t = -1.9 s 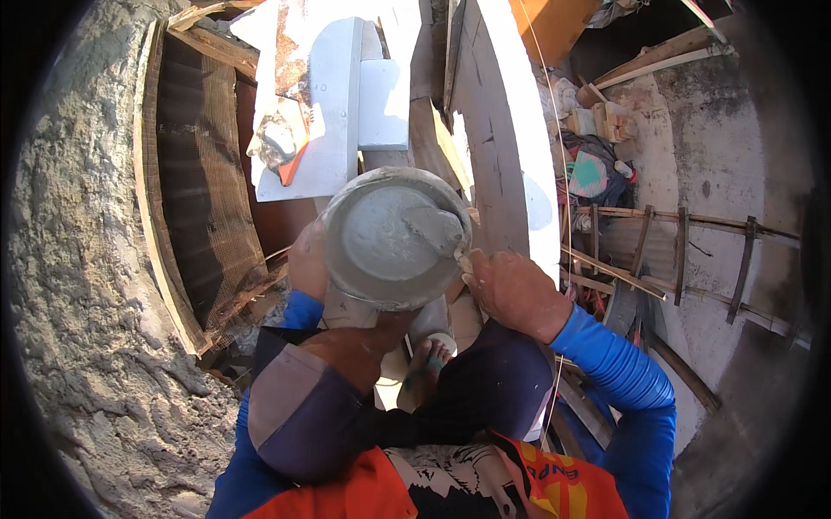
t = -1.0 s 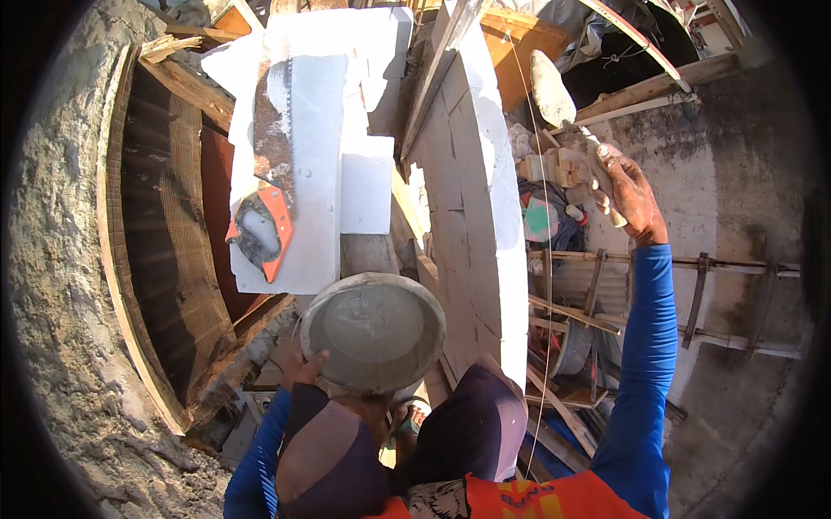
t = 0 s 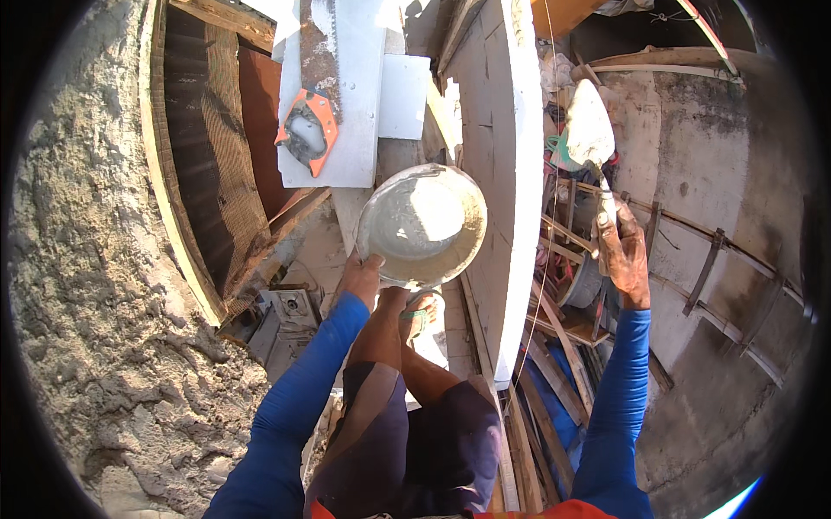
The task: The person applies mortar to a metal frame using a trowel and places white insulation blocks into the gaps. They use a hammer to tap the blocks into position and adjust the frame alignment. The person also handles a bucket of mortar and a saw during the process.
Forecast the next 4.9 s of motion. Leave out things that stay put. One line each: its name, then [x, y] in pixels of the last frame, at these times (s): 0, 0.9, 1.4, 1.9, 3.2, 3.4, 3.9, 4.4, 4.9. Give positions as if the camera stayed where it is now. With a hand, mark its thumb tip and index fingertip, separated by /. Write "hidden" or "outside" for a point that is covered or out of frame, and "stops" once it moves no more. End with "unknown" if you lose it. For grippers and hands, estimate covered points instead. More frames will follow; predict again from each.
mortar bucket: [421, 227] [437, 122] [448, 114] [447, 113] [453, 195] [448, 200] [441, 201] [455, 186] [449, 146]
trowel: [592, 140] [604, 63] outside [546, 8] [483, 219] [479, 231] [541, 81] outside outside
left hand: [381, 254]/[377, 241] [392, 175]/[381, 168] [405, 149]/[397, 159] [404, 149]/[392, 154] [406, 225]/[390, 208] [407, 235]/[390, 219] [402, 235]/[394, 241] [419, 222]/[411, 218] [417, 183]/[401, 185]
right hand: [602, 216]/[597, 200] [634, 136]/[620, 130] outside [558, 41]/[564, 38] [480, 267]/[486, 245] [500, 294]/[501, 272] [519, 120]/[536, 117] outside outside

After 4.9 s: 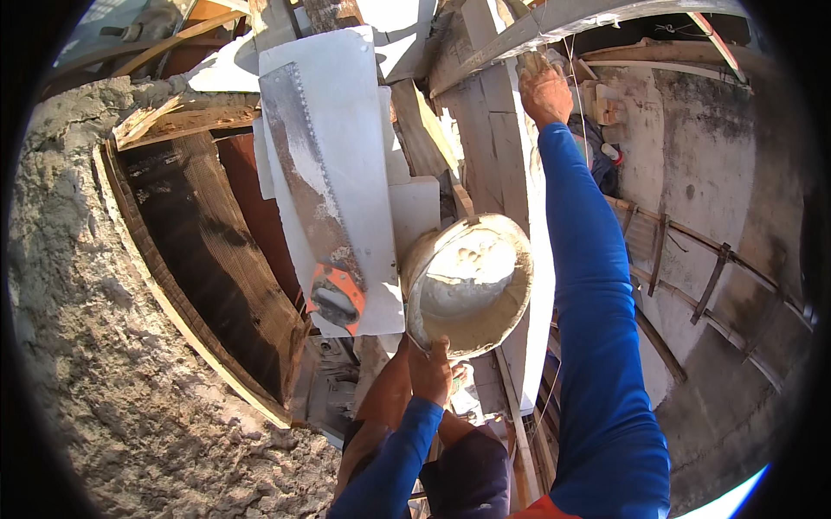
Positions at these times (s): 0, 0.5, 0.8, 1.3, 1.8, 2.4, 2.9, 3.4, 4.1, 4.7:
mortar bucket: [467, 287] [467, 294] [462, 304] [453, 318] [450, 317] [449, 322] [444, 319] [441, 327] [440, 343] [438, 353]
trowel: [530, 54] [543, 165] [547, 212] [496, 364] [495, 347] [547, 198] [545, 256] [481, 349] [552, 221] [534, 280]
left hand: [445, 339]/[428, 327] [449, 351]/[439, 341] [441, 363]/[434, 350] [440, 378]/[425, 354] [439, 377]/[427, 359] [438, 379]/[427, 362] [442, 380]/[422, 357] [434, 382]/[420, 357] [422, 382]/[414, 368] [416, 393]/[400, 375]
right hand: [522, 68]/[539, 55] [536, 218]/[547, 202] [541, 261]/[551, 246] [501, 407]/[511, 392] [506, 392]/[506, 381] [538, 250]/[554, 236] [524, 323]/[541, 305] [486, 390]/[490, 379] [532, 269]/[550, 253] [517, 340]/[528, 326]

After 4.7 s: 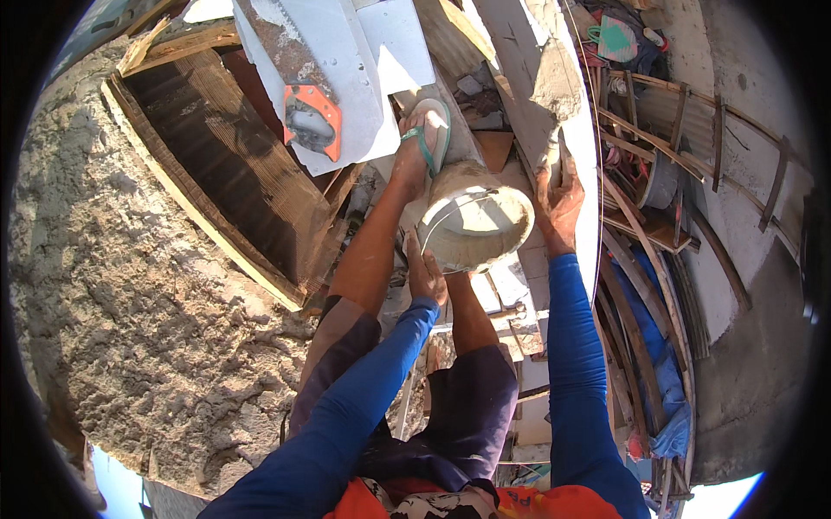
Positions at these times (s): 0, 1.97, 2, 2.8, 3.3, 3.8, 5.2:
mortar bucket: [474, 223] [501, 305] [501, 305] [501, 305] [501, 305] [501, 305] hidden
trowel: [556, 93] [495, 339] [495, 339] hidden hidden hidden hidden
hand saw with orange handle: [293, 67] [293, 67] [290, 70] [223, 80] [268, 82] [263, 75] [289, 40]
large white block: [331, 65] [331, 65] [331, 65] [297, 29] [291, 24] [269, 16] outside
left hand: [430, 250]/[414, 231] [330, 143]/[275, 138] [333, 133]/[274, 128] [280, 151]/[246, 144] [338, 131]/[288, 144] [342, 128]/[289, 142] [514, 16]/[550, 35]
right hand: [545, 165]/[558, 149] [524, 337]/[534, 331] [531, 328]/[545, 322] [394, 120]/[442, 67] [427, 112]/[454, 42] [301, 55]/outside [701, 85]/[731, 50]

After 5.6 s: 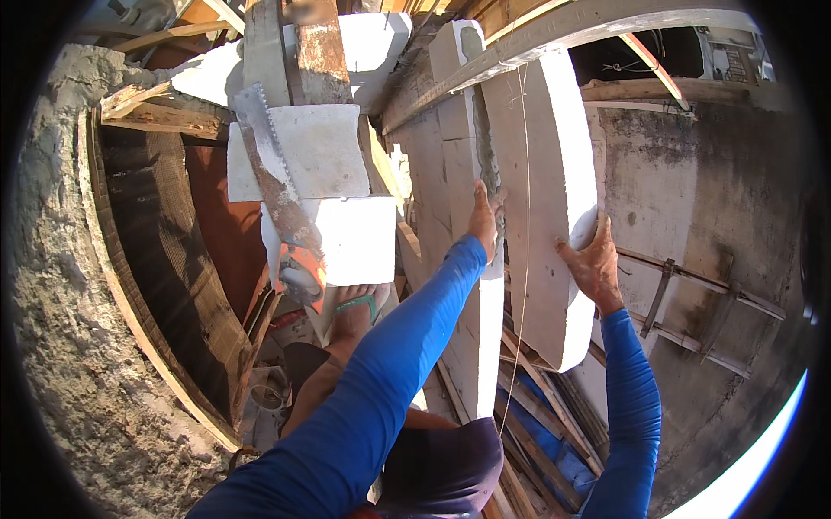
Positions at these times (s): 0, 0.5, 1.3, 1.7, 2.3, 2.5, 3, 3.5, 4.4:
large white block: [545, 201] [521, 158] [511, 134] [507, 135] [512, 169] [511, 167] [511, 162] [509, 165] [505, 184]
left hand: [474, 179]/[504, 189] [458, 137]/[470, 142] [455, 106]/[461, 105] [453, 98]/[459, 101] [494, 113]/[472, 110] [490, 114]/[468, 109] [489, 114]/[469, 109] [485, 112]/[475, 112] [487, 114]/[474, 114]
right hand: [561, 240]/[596, 211] [531, 197]/[579, 167] [521, 162]/[562, 136] [516, 157]/[557, 128] [517, 158]/[558, 132] [511, 153]/[553, 125] [511, 149]/[559, 123] [505, 148]/[557, 115] [516, 276]/[558, 236]

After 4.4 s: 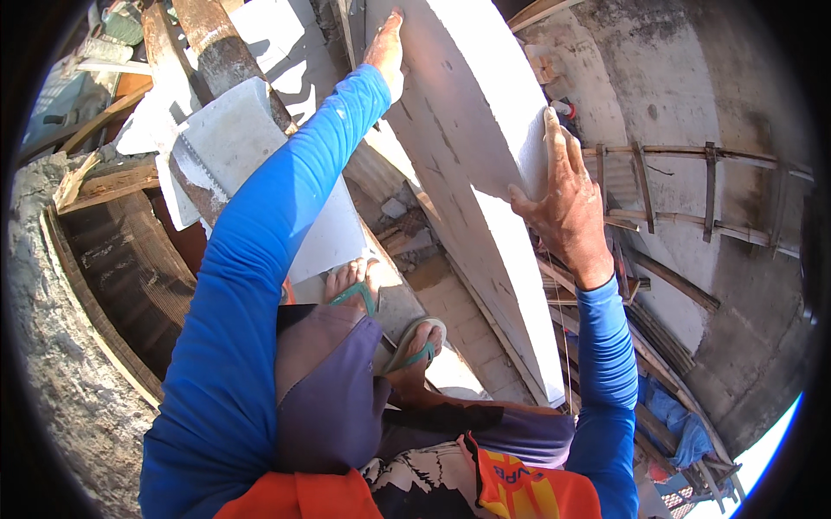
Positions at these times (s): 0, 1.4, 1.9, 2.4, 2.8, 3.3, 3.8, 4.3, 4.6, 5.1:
large white block: [467, 84] [472, 45] [470, 64] [468, 63] [467, 62] [388, 75] [473, 69] [473, 84] [485, 87] [470, 56]
left hand: [399, 11]/[398, 27] outside outside outside outside outside outside outside [435, 8]/outside [427, 84]/[398, 32]
right hand: [521, 191]/[555, 113] [541, 185]/[559, 146] [536, 202]/[549, 175] [532, 205]/[547, 177] [533, 203]/[545, 178] [545, 223]/[549, 204] [541, 205]/[536, 195] [550, 198]/[552, 180] [560, 192]/[575, 159] [548, 191]/[565, 163]

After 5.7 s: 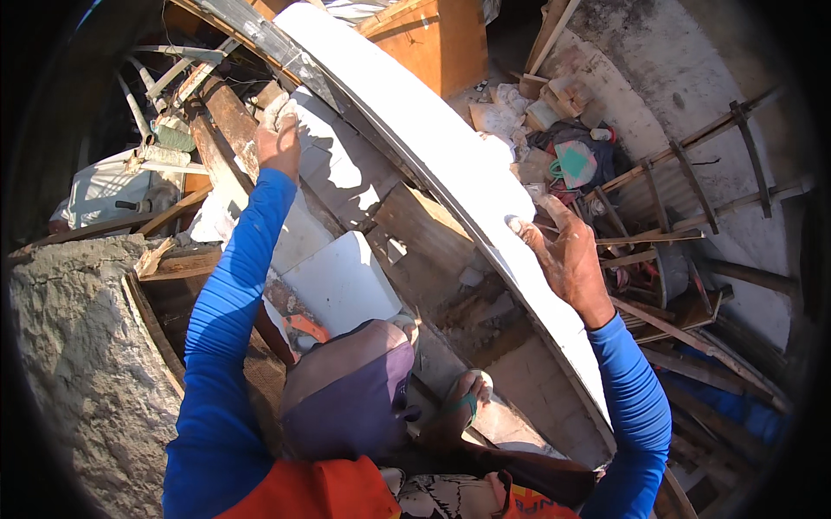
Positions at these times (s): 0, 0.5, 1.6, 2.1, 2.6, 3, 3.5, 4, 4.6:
large white block: [415, 119] [427, 110] [424, 114] [433, 84] [416, 81] [308, 139] [304, 129] [362, 176] [362, 176]
left hand: [293, 113]/[288, 100] [297, 86]/[288, 67] [304, 87]/[290, 71] [303, 108]/[296, 91] [372, 142]/[362, 101] [453, 205]/[436, 166] [475, 222]/[451, 180] [400, 214]/[395, 185] [239, 244]/[223, 241]
right hand: [516, 227]/[533, 192] [520, 225]/[539, 187] [518, 226]/[539, 198] [517, 230]/[533, 197] [520, 230]/[535, 202] [545, 218]/[553, 214] [541, 208]/[541, 216] [574, 257]/[591, 223] [462, 375]/[452, 345]

